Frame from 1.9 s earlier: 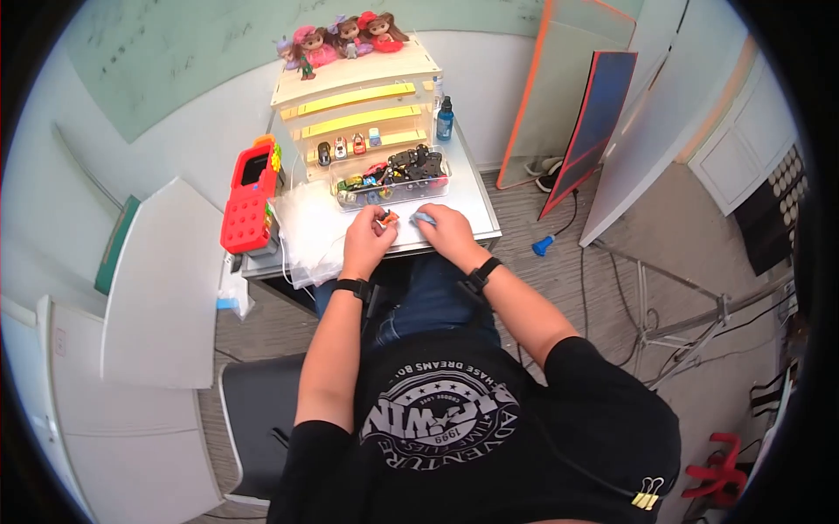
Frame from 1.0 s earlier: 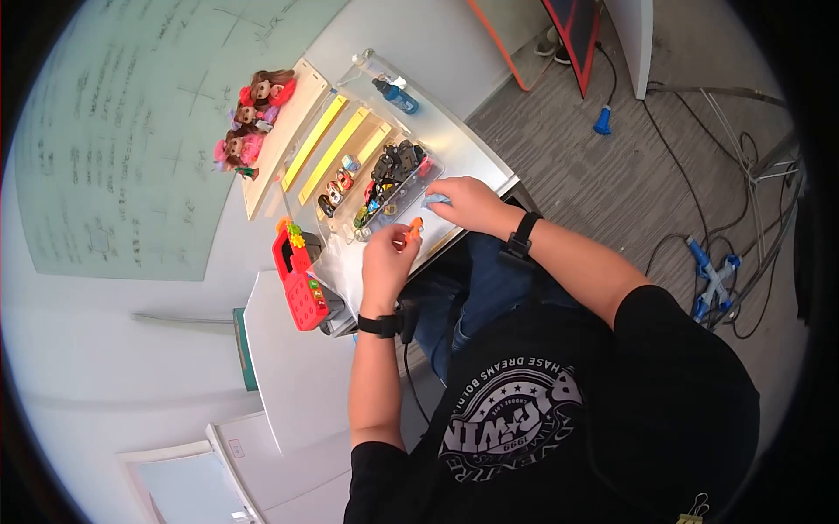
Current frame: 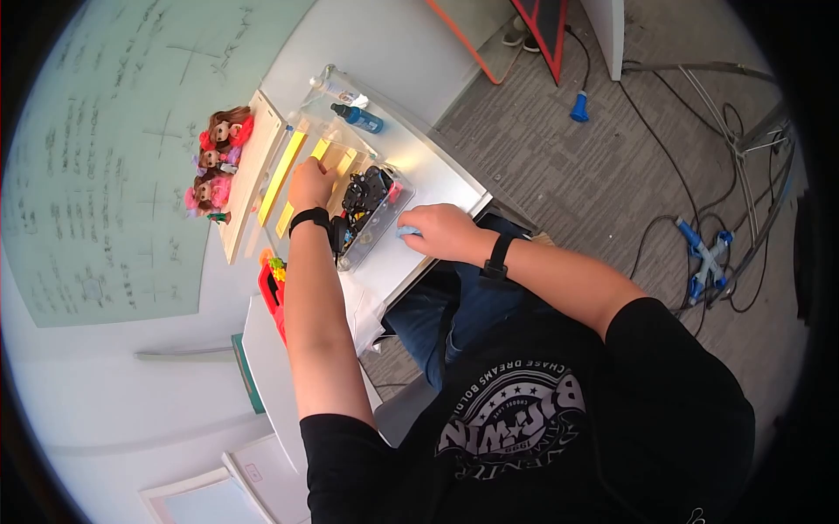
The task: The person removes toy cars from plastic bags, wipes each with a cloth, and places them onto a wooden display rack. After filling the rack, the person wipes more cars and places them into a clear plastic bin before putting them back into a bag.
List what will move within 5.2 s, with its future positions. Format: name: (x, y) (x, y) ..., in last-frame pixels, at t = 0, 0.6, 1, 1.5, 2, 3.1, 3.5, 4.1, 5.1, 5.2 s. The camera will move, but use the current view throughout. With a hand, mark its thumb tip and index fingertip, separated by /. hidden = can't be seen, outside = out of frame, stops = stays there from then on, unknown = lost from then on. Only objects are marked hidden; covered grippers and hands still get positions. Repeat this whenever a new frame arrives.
light blue cloth: (408, 232) (408, 234) (408, 235) (407, 236) (407, 238) (386, 246) (389, 243) (373, 247) stops
red toy car: hidden hidden hidden hidden (343, 216) (381, 257) stops
left hand: (331, 172)/(322, 175) (334, 176)/(326, 180) (333, 177)/(326, 186) (326, 175)/(318, 184) (347, 225)/(340, 218) (390, 267)/(367, 258) (392, 266)/(370, 248) stops
right hand: (407, 237)/(405, 228) (408, 240)/(406, 231) (407, 240)/(405, 231) (407, 241)/(405, 233) (408, 243)/(405, 234) (384, 252)/(382, 241) (394, 248)/(387, 239) (379, 246)/(372, 240) stops

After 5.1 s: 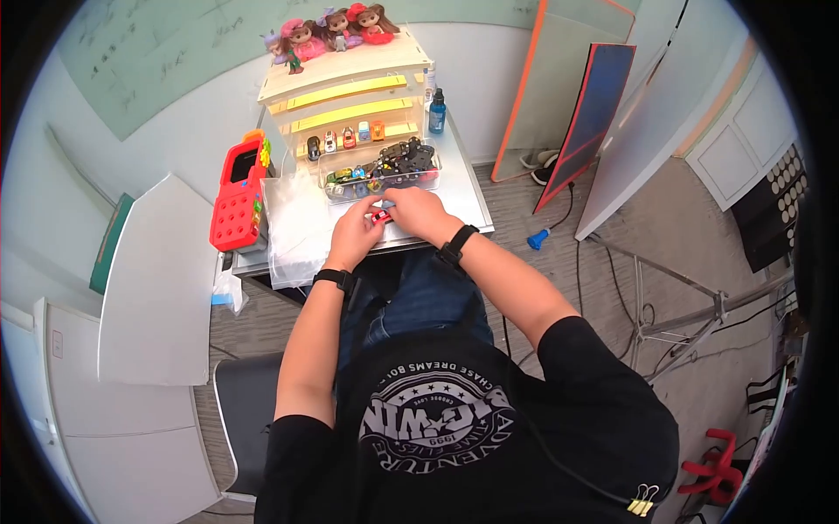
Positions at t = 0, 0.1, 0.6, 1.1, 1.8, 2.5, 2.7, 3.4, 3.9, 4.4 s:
light blue cloth: (385, 204) (384, 203) (404, 209) (385, 225) (399, 214) (393, 209) (389, 214) (383, 214) (411, 227) (400, 230)
left hand: (380, 224)/(379, 198) (381, 224)/(379, 198) (380, 224)/(381, 209) (377, 225)/(378, 206) (388, 219)/(381, 204) (388, 224)/(379, 206) (383, 225)/(377, 207) (386, 223)/(378, 207) (389, 218)/(381, 213) (389, 220)/(385, 214)
right hand: (391, 208)/(387, 200) (390, 207)/(384, 200) (403, 213)/(406, 205) (389, 229)/(379, 216) (397, 218)/(393, 207) (396, 214)/(395, 206) (394, 223)/(390, 216) (390, 215)/(390, 211) (407, 207)/(405, 200) (398, 215)/(393, 207)

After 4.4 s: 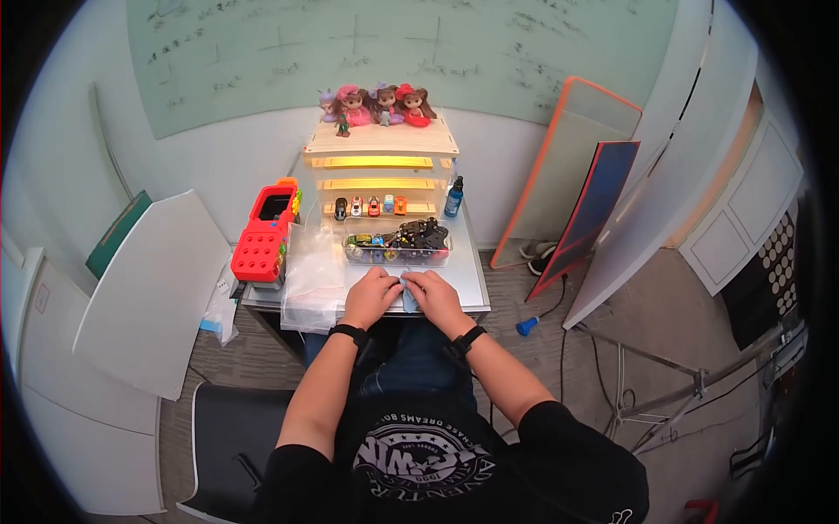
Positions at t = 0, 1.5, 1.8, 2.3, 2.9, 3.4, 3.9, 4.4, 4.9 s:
red toy car: (399, 283) (415, 273) (410, 275) (426, 214) (412, 201) stops
left hand: (400, 287)/(397, 281) (412, 266)/(415, 268) (416, 289)/(413, 269) (431, 227)/(424, 215) (416, 206)/(400, 201) (421, 203)/(407, 197) (402, 241)/(391, 235) (375, 219)/(363, 212) (371, 239)/(371, 226)
right hand: (409, 284)/(406, 276) (418, 283)/(419, 273) (423, 282)/(421, 273) (426, 283)/(423, 278) (427, 285)/(422, 281) (428, 286)/(423, 281) (424, 287)/(421, 281) stops

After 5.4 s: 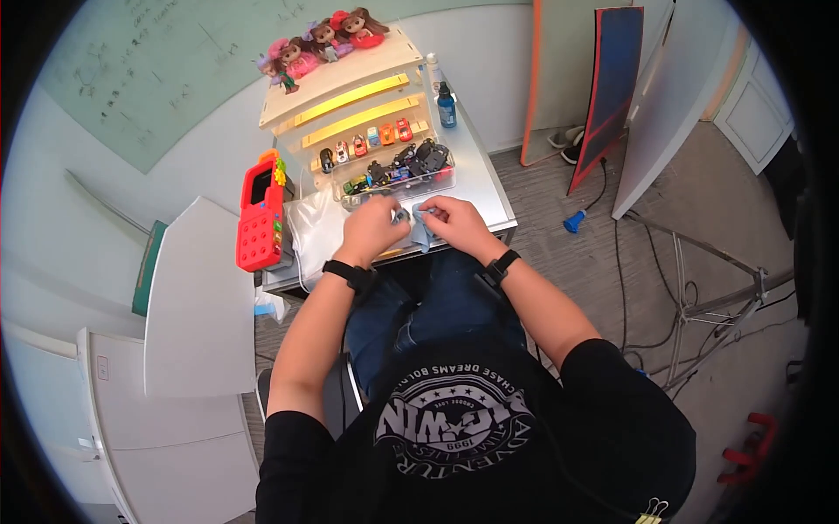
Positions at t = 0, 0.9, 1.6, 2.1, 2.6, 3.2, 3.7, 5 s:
light blue cloth: (421, 228) (414, 214) (417, 207) (416, 207) (416, 206) (417, 207) (416, 207) (410, 225)
clear plastic bag: (316, 236) (316, 236) (325, 246) (330, 246) (319, 233) stops
left hand: (403, 219)/(394, 204) (404, 233)/(393, 208) (307, 294)/(319, 288) (318, 285)/(325, 282) (298, 258)/(297, 263) (311, 253)/(287, 251) (399, 237)/(392, 222) (407, 230)/(397, 219)

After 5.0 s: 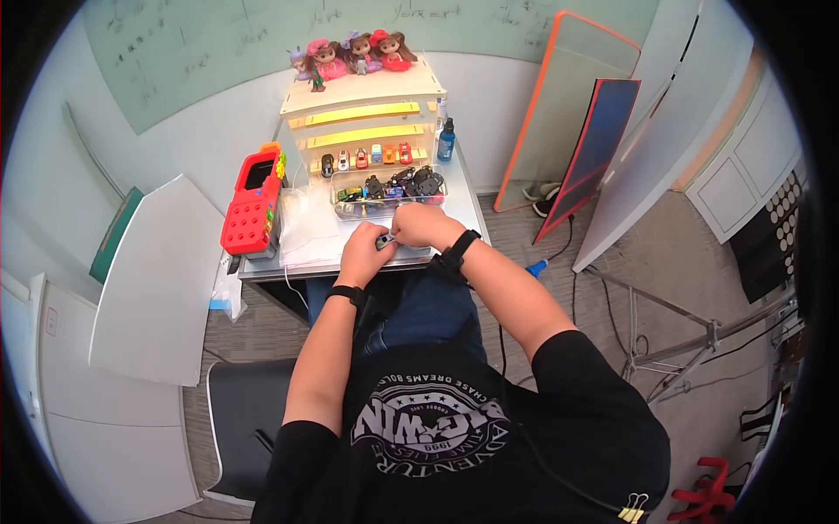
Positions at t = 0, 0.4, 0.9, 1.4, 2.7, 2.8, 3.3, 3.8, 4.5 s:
right hand: (404, 237)/(399, 234) (405, 238)/(408, 240) (403, 237)/(407, 242) (404, 243)/(397, 235) (398, 216)/(406, 225) (401, 216)/(407, 224) (400, 218)/(416, 233) (399, 223)/(404, 213) (406, 216)/(408, 213)

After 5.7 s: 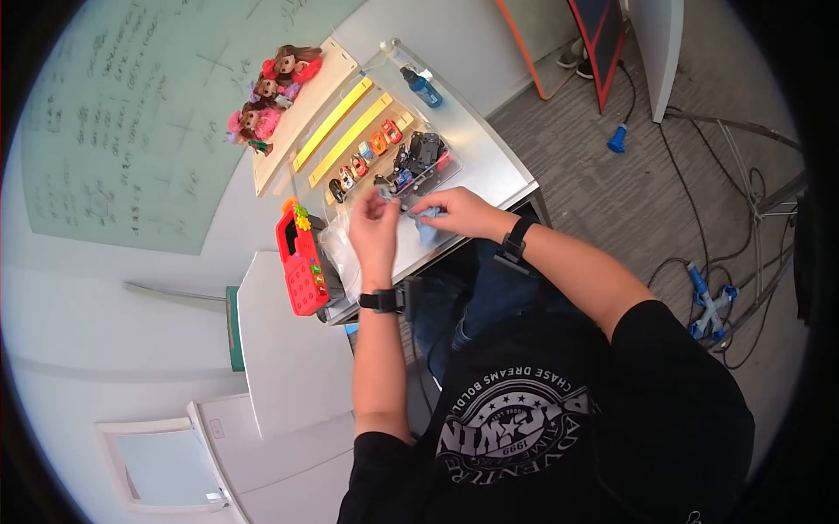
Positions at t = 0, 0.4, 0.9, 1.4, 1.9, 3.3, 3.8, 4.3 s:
light blue cloth: (426, 225) (427, 228) (426, 226) (428, 224) (434, 201) (423, 212) (416, 221) (415, 215)
silver toy car: (385, 194) (360, 187) (334, 180) (315, 176) stops
left hand: (392, 199)/(375, 189) (311, 162)/(297, 160) (315, 165)/(304, 168) (392, 179)/(372, 195) (416, 222)/(398, 214) (411, 217)/(406, 214) (425, 224)/(414, 223) (419, 226)/(408, 215)
right hand: (422, 220)/(415, 210) (422, 224)/(414, 216) (424, 220)/(415, 213) (423, 215)/(415, 206) (427, 196)/(425, 184) (423, 221)/(409, 202) (419, 221)/(406, 207) (417, 227)/(407, 206)

